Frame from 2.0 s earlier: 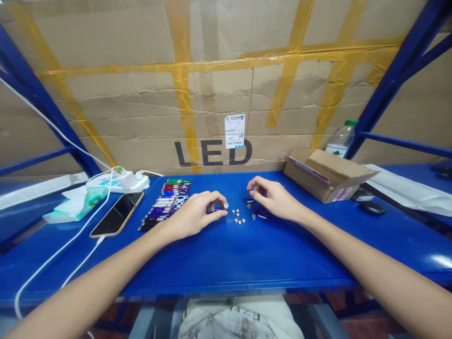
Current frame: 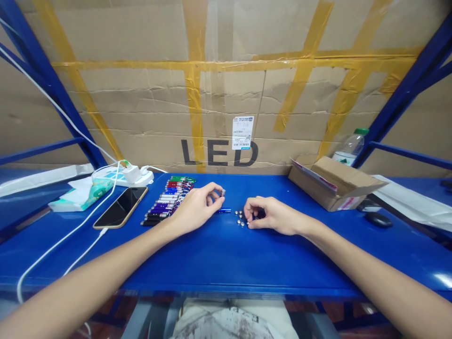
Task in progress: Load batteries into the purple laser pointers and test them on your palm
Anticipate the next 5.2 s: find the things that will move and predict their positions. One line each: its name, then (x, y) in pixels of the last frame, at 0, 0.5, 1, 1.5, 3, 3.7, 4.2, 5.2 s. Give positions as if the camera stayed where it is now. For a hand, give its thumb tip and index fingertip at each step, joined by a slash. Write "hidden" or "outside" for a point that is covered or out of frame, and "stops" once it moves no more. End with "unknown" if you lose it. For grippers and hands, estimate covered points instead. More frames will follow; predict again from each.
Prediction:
purple laser pointer body: (218, 193) (219, 195) (219, 196) (219, 197) (223, 205) (223, 206) (228, 215) (226, 210)
left hand: (224, 199)/(224, 196) (224, 201)/(225, 197) (225, 202)/(226, 198) (226, 203)/(226, 199) (231, 214)/(231, 208) (229, 214)/(228, 213) (235, 222)/(235, 223) (232, 217)/(235, 214)
right hand: (247, 226)/(250, 221) (242, 227)/(243, 224) (245, 226)/(244, 221) (240, 230)/(244, 224) (247, 229)/(241, 221) (241, 223)/(236, 219) (240, 212)/(237, 201) (246, 214)/(240, 206)

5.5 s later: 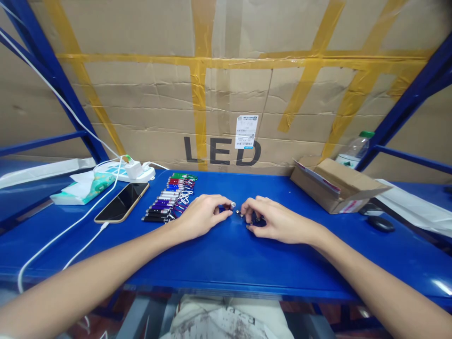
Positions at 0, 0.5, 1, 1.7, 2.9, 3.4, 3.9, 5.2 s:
purple laser pointer body: (227, 206) (229, 214) (230, 215) (227, 207) (231, 214) (228, 203) (231, 212) (229, 208)
silver button battery: (248, 225) (243, 212) (240, 213) hidden hidden hidden hidden hidden
silver button battery: hidden hidden hidden (251, 221) (240, 213) hidden hidden hidden
left hand: (231, 212)/(234, 210) (235, 218)/(241, 215) (236, 220)/(240, 217) (231, 213)/(235, 211) (235, 219)/(238, 217) (232, 209)/(235, 205) (236, 216)/(241, 214) (237, 209)/(238, 213)
right hand: (254, 227)/(245, 219) (248, 212)/(247, 207) (243, 213)/(242, 203) (258, 216)/(254, 215) (244, 213)/(242, 213) (252, 218)/(252, 220) (246, 201)/(244, 202) (245, 206)/(243, 202)

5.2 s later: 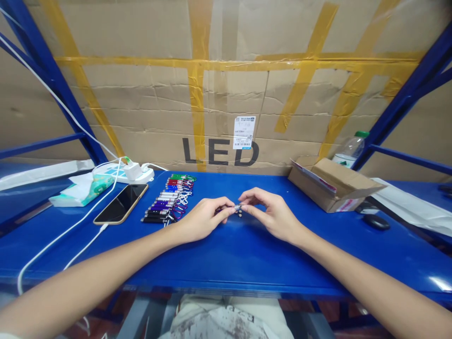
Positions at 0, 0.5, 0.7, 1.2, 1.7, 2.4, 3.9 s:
right hand: (242, 206)/(241, 202) (239, 209)/(242, 204) (238, 210)/(242, 204) (239, 209)/(243, 204) (242, 207)/(242, 212) stops

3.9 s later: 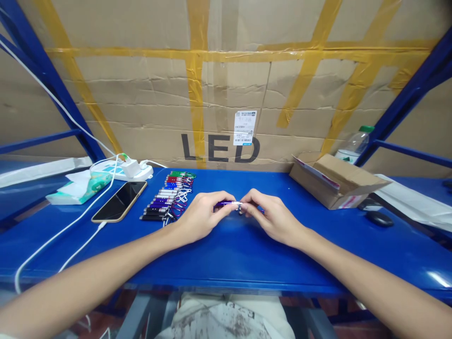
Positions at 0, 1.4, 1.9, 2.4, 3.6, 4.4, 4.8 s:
purple end cap with carabiner: hidden hidden (256, 218) (249, 203) (245, 200) (242, 205) (242, 204)
left hand: (237, 205)/(238, 206) (233, 202)/(233, 202) (231, 198)/(232, 201) (231, 197)/(232, 199) (241, 206)/(236, 207) (244, 209)/(234, 204) (243, 206)/(234, 203)
right hand: (242, 204)/(242, 211) (262, 213)/(269, 213) (262, 220)/(267, 223) (251, 206)/(245, 203) (247, 203)/(239, 200) (243, 207)/(233, 205) (243, 206)/(234, 203)

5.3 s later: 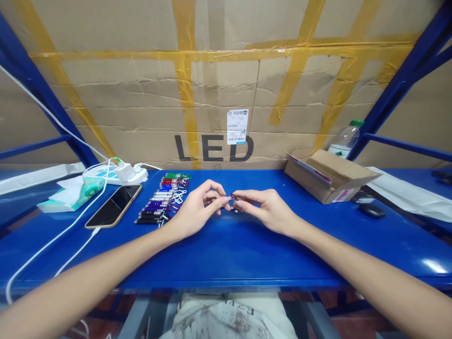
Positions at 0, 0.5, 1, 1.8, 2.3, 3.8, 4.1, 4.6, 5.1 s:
purple laser pointer body: (221, 200) (220, 203) (226, 215) (230, 226) stops
purple end cap with carabiner: (234, 199) (236, 200) (247, 214) (250, 227) stops
blue laser pointer body: hidden hidden hidden (221, 206) (219, 197) (220, 201) stops
left hand: (231, 197)/(223, 196) (228, 206)/(229, 200) (230, 217)/(229, 215) (220, 206)/(222, 202) (224, 202)/(223, 199) (225, 207)/(225, 203) stops
right hand: (237, 203)/(229, 200) (243, 195)/(234, 197) (251, 205)/(247, 211) (239, 212)/(230, 210) (237, 213)/(233, 213) (241, 214)/(242, 213) (240, 214)/(245, 216) (242, 206)/(241, 211) (247, 213)/(251, 213)

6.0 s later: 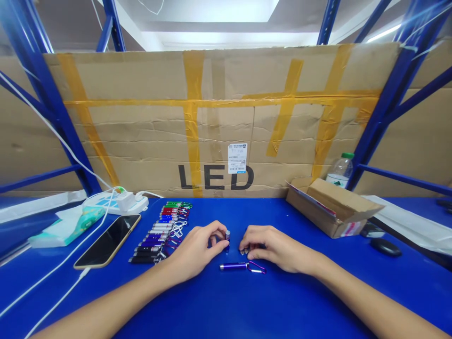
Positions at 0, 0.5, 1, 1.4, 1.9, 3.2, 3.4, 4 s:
silver button battery: (243, 252) (240, 244) (237, 237) (235, 237) (234, 238) hidden hidden hidden
silver button battery: (247, 251) (247, 251) (247, 251) (247, 251) (247, 251) hidden hidden (239, 237)
right hand: (244, 255)/(241, 256) (240, 252)/(243, 256) (238, 237)/(239, 239) (237, 238)/(237, 238) (237, 239)/(236, 239) (245, 250)/(247, 253) (244, 245)/(248, 252) (242, 239)/(237, 235)

